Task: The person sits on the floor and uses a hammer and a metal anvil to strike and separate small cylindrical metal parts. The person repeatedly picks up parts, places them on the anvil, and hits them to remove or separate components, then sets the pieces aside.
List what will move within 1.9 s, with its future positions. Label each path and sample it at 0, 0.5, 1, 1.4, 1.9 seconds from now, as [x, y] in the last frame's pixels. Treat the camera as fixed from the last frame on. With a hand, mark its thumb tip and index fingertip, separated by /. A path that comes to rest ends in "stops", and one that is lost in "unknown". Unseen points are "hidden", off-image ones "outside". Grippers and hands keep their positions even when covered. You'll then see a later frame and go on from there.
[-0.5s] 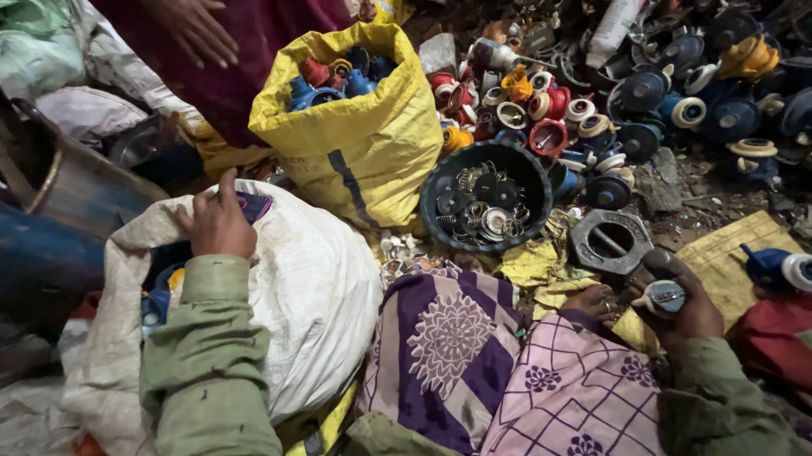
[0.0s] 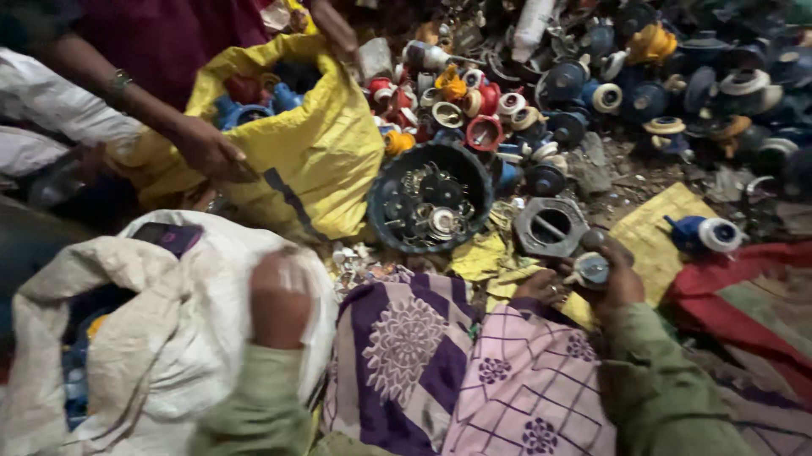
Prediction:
small round blue-grey metal part with white rim: [591, 269] [571, 273] [565, 271] [564, 273] [556, 272]
left hand: [308, 268]/[302, 248] [588, 308]/[565, 304] [576, 299]/[556, 307] [551, 295]/[584, 320] [564, 303]/[559, 313]
right hand: [607, 250]/[588, 248] [581, 247]/[559, 254] [576, 247]/[558, 251] [569, 247]/[554, 256] [560, 246]/[548, 257]

